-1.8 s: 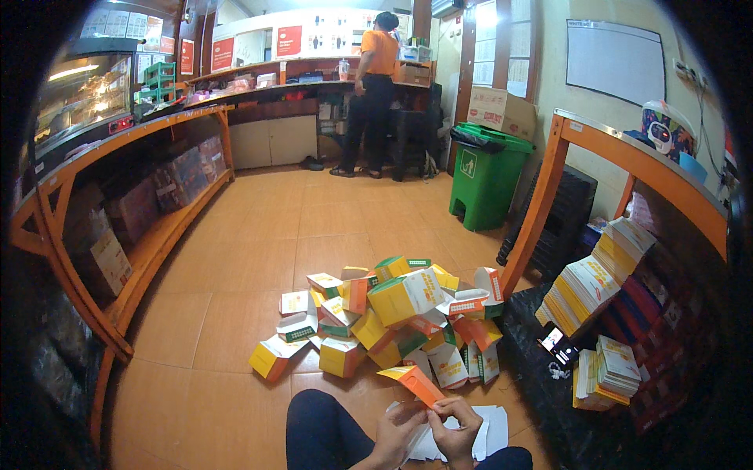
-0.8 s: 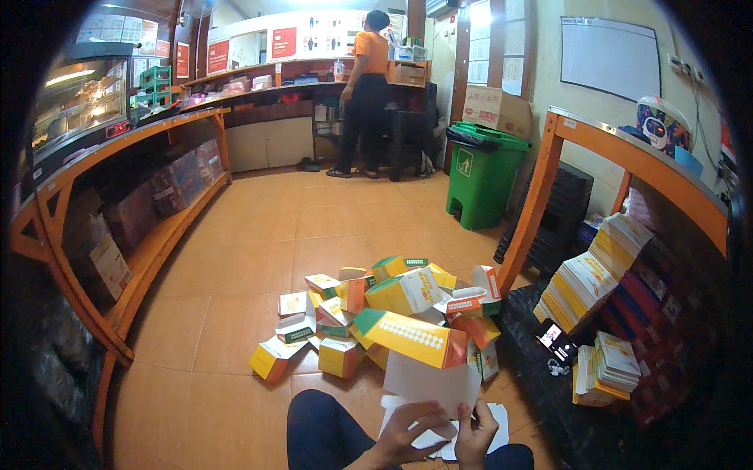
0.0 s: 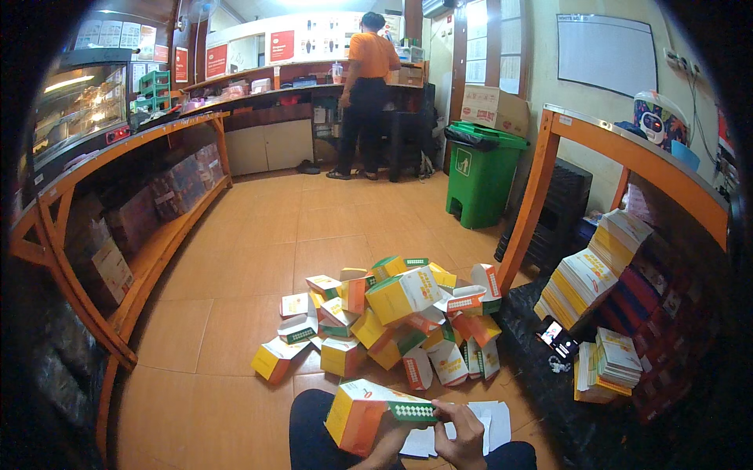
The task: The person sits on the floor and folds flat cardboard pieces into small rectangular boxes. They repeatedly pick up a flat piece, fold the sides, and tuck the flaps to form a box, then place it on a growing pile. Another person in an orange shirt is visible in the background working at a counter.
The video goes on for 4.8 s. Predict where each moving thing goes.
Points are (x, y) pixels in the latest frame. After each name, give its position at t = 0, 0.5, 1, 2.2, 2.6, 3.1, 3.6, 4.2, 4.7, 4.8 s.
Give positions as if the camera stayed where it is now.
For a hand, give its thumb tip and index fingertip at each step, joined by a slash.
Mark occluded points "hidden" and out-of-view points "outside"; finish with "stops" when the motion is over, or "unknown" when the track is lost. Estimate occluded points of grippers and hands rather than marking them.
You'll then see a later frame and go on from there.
printed cardboard food box: (374, 415) (383, 406) (425, 411) (406, 409) (395, 413) (419, 393) (413, 398) (416, 390) (425, 382) (426, 384)
left hand: (416, 419)/(415, 411) (414, 417)/(416, 409) (404, 401)/(412, 393) (411, 418)/(407, 412) (411, 417)/(411, 412) (414, 404)/(413, 402) (414, 412)/(414, 409) (420, 409)/(421, 402) (433, 398)/(431, 397) (429, 397)/(427, 396)
right hand: (434, 419)/(438, 410) (434, 425)/(430, 414) (448, 413)/(456, 414) (427, 421)/(428, 412) (431, 412)/(434, 404) (434, 413)/(440, 404) (437, 413)/(439, 407) (438, 409)/(439, 406) (446, 404)/(449, 396) (444, 404)/(448, 394)

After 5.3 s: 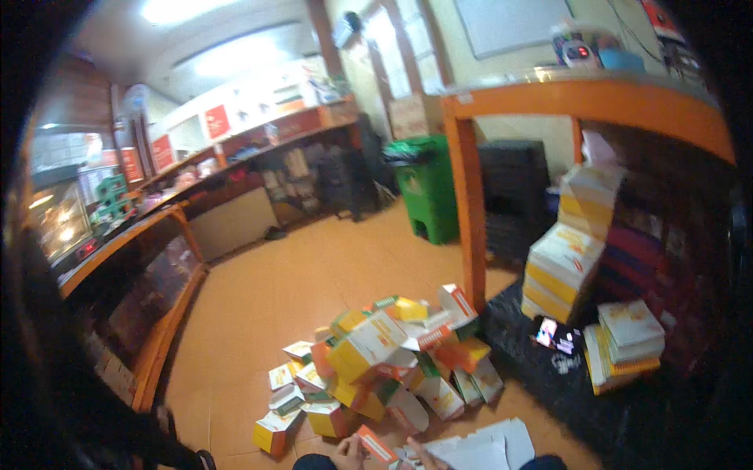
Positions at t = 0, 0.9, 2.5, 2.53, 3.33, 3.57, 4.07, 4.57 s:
printed cardboard food box: (379, 448) (383, 467) (338, 452) (336, 457) (323, 462) stops
left hand: (354, 437)/(359, 437) (359, 458)/(359, 454) (353, 456)/(334, 441) (354, 458)/(332, 444) outside/(332, 459) outside/(343, 462) outside/(353, 466) outside/(335, 468)
right hand: (409, 467)/(416, 446) (542, 358)/(558, 346) (401, 464)/(409, 457) (406, 463)/(412, 460) outside outside/(368, 458) (396, 467)/(397, 453) outside/(379, 469)

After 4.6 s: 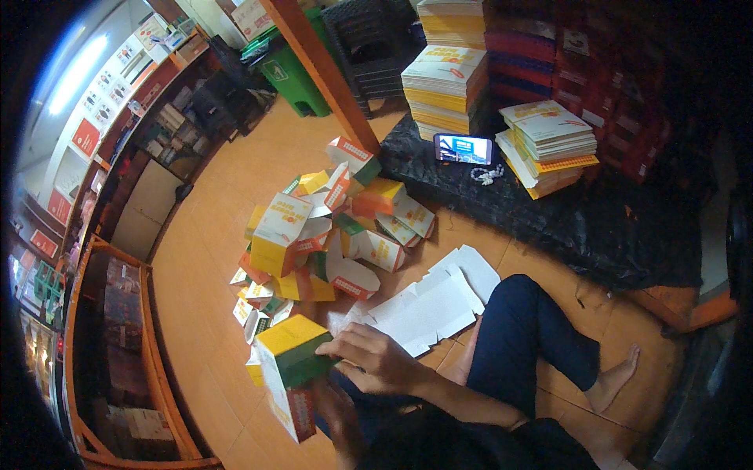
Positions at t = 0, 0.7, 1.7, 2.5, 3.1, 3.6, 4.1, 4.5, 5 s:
printed cardboard food box: (291, 368) (311, 338) (343, 339) (333, 363) (341, 372) (345, 349) (287, 191) (313, 179) (313, 179)
left hand: (311, 382)/(312, 367) (327, 354)/(321, 338) (316, 355)/(305, 339) (298, 351)/(288, 338) (332, 362)/(330, 356) (321, 359)/(325, 348) (334, 356)/(349, 344) (343, 354)/(354, 346) (386, 338)/(376, 329)
right hand: (340, 362)/(326, 347) (342, 360)/(337, 344) (356, 317)/(356, 300) (346, 354)/(343, 339) (369, 335)/(353, 327) (361, 362)/(345, 324) (298, 182)/(309, 174) (383, 279)/(381, 270) (445, 292)/(450, 266)

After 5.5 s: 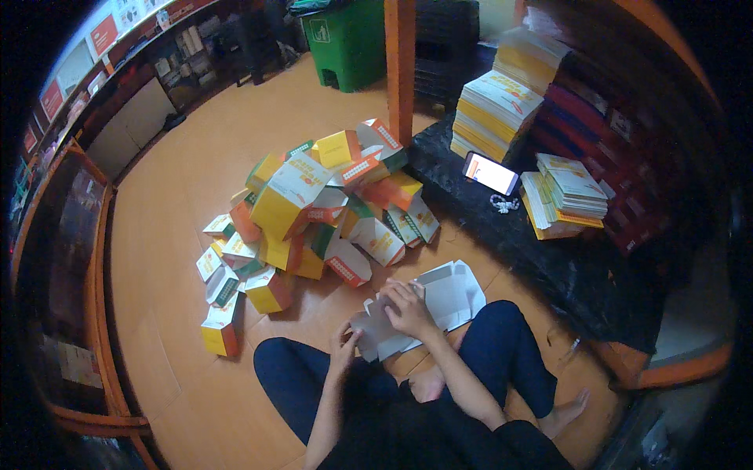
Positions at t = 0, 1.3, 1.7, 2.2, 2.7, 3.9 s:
printed cardboard food box: (406, 315) (306, 320) (313, 325) (316, 306) (315, 309) (285, 343)
left hand: (359, 330)/(358, 322) (320, 340)/(309, 322) (336, 348)/(331, 341) (335, 345)/(332, 344) (333, 345)/(326, 341) (316, 342)/(312, 338)
right hand: (385, 312)/(380, 295) (343, 339)/(343, 327) (354, 347)/(360, 340) (355, 345)/(360, 341) (354, 351)/(353, 341) (352, 351)/(349, 336)

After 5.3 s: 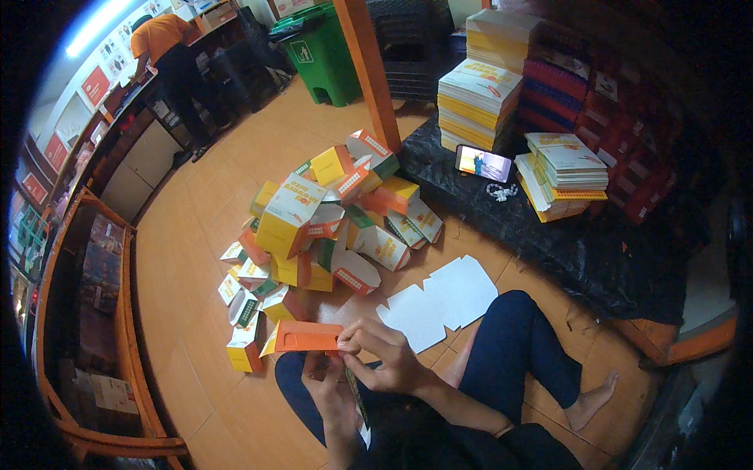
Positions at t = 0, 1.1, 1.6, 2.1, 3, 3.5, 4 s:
printed cardboard food box: (311, 342) (289, 350) (258, 325) (293, 380) (311, 342) (322, 345) (334, 363)
left hand: (337, 356)/(327, 341) (321, 362)/(294, 345) (339, 355)/(330, 355) (323, 360)/(319, 351) (320, 358)/(316, 343) (308, 349)/(311, 334) (311, 349)/(309, 347)
right hand: (345, 354)/(348, 346) (351, 337)/(351, 320) (348, 350)/(340, 336) (343, 360)/(327, 344) (345, 353)/(335, 328) (347, 351)/(341, 339) (344, 345)/(340, 337)

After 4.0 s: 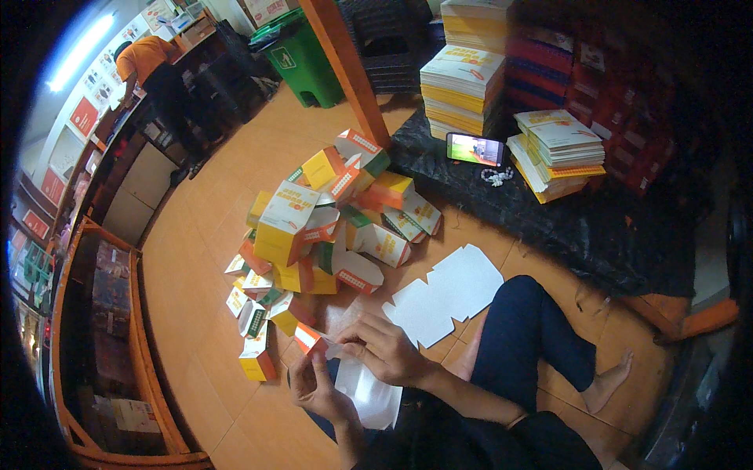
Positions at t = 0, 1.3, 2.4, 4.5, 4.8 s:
printed cardboard food box: (339, 367) (309, 349) (296, 383) (313, 366) (310, 361)
left hand: (316, 354)/(314, 352) (273, 360)/(276, 350) (323, 369)/(299, 366) (336, 356)/(326, 344) (329, 360)/(328, 341)
right hand: (346, 348)/(341, 341) (341, 356)/(321, 335) (336, 367)/(335, 358) (354, 346)/(350, 339) (350, 365)/(346, 352)

